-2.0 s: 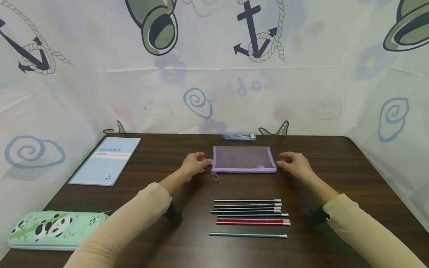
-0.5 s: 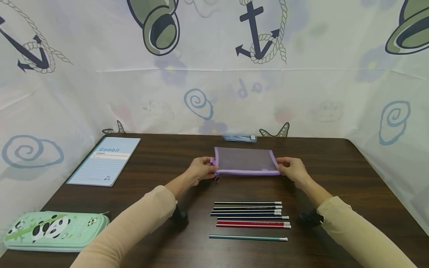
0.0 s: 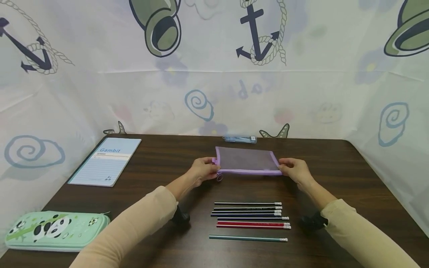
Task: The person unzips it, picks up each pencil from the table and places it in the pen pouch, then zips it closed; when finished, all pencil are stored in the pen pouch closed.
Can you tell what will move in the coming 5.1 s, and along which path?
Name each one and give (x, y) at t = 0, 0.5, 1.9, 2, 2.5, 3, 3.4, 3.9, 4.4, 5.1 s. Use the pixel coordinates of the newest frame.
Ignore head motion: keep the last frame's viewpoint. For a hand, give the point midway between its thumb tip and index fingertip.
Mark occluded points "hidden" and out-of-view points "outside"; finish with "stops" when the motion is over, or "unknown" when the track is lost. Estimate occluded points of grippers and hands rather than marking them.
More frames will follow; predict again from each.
purple mesh pen pouch: (248, 162) (253, 159) (256, 161) (256, 160) (251, 160) (244, 162) (241, 162) stops
left hand: (213, 163) (221, 163) (227, 166) (227, 167) (223, 168) (212, 167) (207, 168) (203, 167) stops
right hand: (274, 163) (241, 173) (235, 177) (236, 177) (243, 174) (258, 170) (265, 169) (271, 168) (272, 170) (266, 168)

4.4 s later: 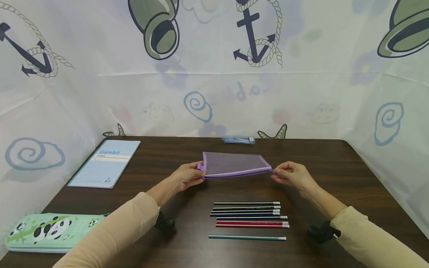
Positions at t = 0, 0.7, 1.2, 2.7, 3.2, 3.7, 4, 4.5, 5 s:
purple mesh pen pouch: (235, 165) (238, 164) (239, 162) (238, 158) (237, 157) (237, 158) (240, 163) (244, 165) (250, 163)
left hand: (200, 168) (200, 165) (200, 165) (230, 169) (232, 165) (234, 166) (235, 169) (231, 176) (238, 188)
right hand: (270, 170) (264, 168) (264, 168) (260, 171) (254, 166) (249, 167) (248, 163) (252, 163) (256, 164)

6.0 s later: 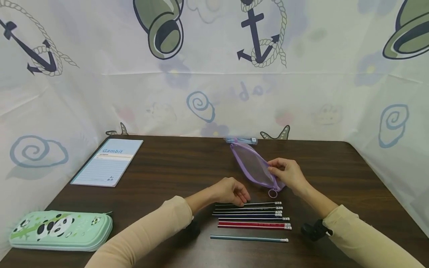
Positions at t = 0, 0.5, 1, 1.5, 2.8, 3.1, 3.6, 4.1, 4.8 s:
black pencil: (248, 203) (246, 204) (229, 196) (239, 175) hidden hidden hidden hidden hidden
left hand: (241, 204) (236, 205) (220, 196) (234, 171) (243, 165) (245, 165) (244, 166) (245, 196) (241, 208)
right hand: (262, 168) (263, 168) (264, 167) (258, 167) (248, 170) (249, 169) (250, 167) (257, 167) (261, 168)

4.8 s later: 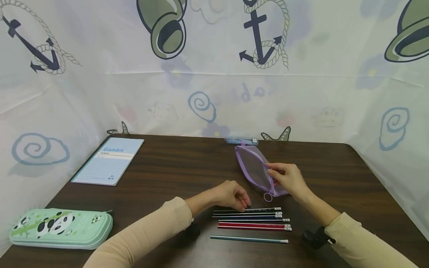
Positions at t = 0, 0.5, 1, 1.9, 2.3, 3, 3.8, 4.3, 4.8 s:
black pencil: (247, 210) (245, 209) (226, 195) (249, 177) (255, 178) hidden hidden hidden hidden
black pencil: (247, 214) (247, 214) (247, 214) (247, 214) (247, 214) (247, 214) (245, 212) (232, 205) (238, 180)
left hand: (241, 209) (237, 209) (220, 195) (243, 168) (244, 167) (248, 185) (240, 212) (226, 205) (234, 177)
right hand: (262, 169) (263, 168) (265, 167) (254, 170) (251, 172) (258, 167) (261, 169) (263, 167) (258, 169)

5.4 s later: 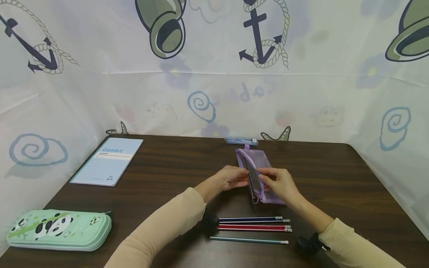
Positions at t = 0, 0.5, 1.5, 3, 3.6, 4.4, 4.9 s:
dark blue pencil: (247, 219) (247, 219) (247, 219) (246, 220) (241, 216) (240, 182) (256, 183)
left hand: (244, 172) (245, 171) (253, 175) (241, 219) (233, 216) (236, 175) (247, 172)
right hand: (253, 173) (251, 175) (251, 175) (263, 172) (264, 171) (259, 173) (255, 176)

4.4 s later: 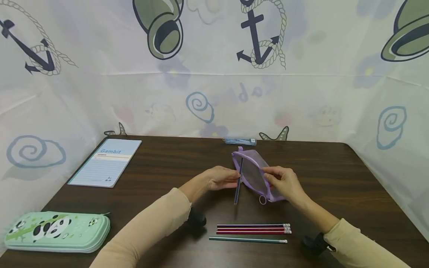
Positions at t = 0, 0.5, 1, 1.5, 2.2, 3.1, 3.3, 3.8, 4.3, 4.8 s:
dark blue pencil: (239, 182) (254, 183) (258, 185) (258, 186) hidden hidden hidden hidden hidden hidden
dark blue pencil: (253, 226) (253, 226) (253, 226) (253, 226) (253, 226) (253, 226) (253, 226) (253, 222) (246, 216) (242, 215)
left hand: (235, 175) (245, 172) (246, 172) (247, 172) (251, 173) (248, 212) (245, 221) (241, 221) (234, 217) (228, 215)
right hand: (258, 173) (253, 176) (254, 178) (254, 178) (253, 174) (261, 169) (261, 170) (262, 170) (264, 169) (266, 168)

